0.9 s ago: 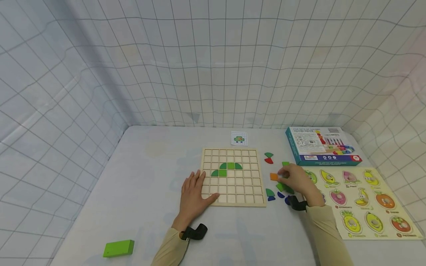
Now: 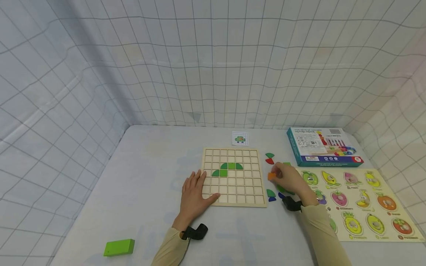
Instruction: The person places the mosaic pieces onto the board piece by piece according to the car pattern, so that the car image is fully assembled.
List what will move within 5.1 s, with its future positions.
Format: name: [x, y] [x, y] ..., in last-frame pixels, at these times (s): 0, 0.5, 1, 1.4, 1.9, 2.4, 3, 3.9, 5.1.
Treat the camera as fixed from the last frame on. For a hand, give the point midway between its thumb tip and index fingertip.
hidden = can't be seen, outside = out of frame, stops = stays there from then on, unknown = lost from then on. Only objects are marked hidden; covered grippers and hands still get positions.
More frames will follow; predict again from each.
orange square tile: [272, 176] [263, 169] [239, 171] [231, 172] stops
right hand: [264, 176] [253, 169] [232, 172] [224, 172] [225, 172] [226, 172] [226, 173] [260, 162] [266, 169]

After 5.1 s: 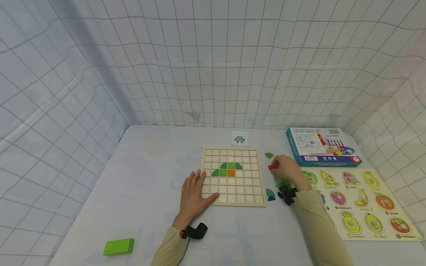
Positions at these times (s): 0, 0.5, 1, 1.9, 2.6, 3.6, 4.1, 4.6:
red quarter-circle tile: [272, 168] [270, 169] [271, 169] [250, 168] [239, 172] stops
right hand: [265, 169] [264, 170] [264, 167] [244, 168] [232, 169] [231, 173] [233, 174] [236, 174]

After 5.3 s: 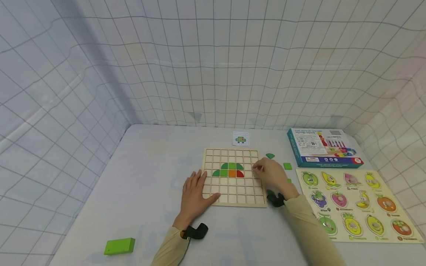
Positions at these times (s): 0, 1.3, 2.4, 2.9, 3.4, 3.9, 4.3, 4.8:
green quarter-circle tile: [270, 156] [270, 156] [271, 162] [272, 165] [261, 171] [250, 174] stops
right hand: [246, 169] [263, 157] [265, 164] [267, 167] [254, 171] [243, 174] stops

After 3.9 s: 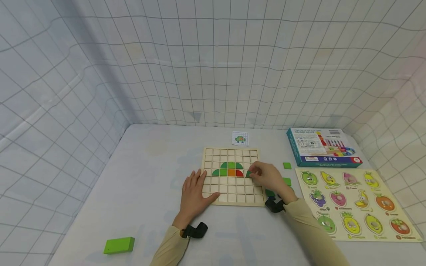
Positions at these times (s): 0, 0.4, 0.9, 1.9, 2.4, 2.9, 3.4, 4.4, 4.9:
right hand: [242, 173] [241, 173] [242, 172] [245, 177] [269, 176] [274, 190] [281, 190] stops

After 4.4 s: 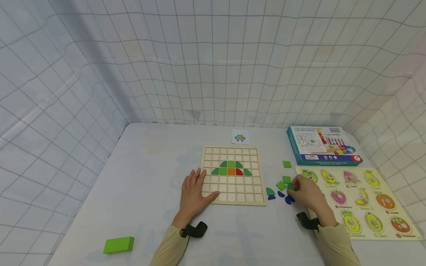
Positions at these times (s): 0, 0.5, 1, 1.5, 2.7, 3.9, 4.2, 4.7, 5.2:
green quarter-circle tile: [290, 187] [288, 187] [285, 183] [261, 175] [216, 178] stops
right hand: [283, 189] [281, 190] [277, 184] [250, 174] [208, 177] [208, 178] [209, 179] [217, 179] [258, 175]

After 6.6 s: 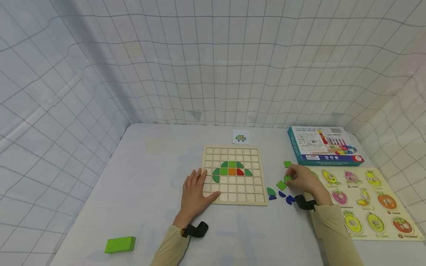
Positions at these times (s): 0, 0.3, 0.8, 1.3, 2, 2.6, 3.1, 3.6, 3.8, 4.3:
light green square tile: [288, 180] [288, 179] [273, 173] [236, 177] [223, 179] stops
right hand: [279, 180] [279, 180] [264, 173] [231, 178] [217, 178] [218, 179] [226, 180] [263, 175] [271, 178] [274, 185]

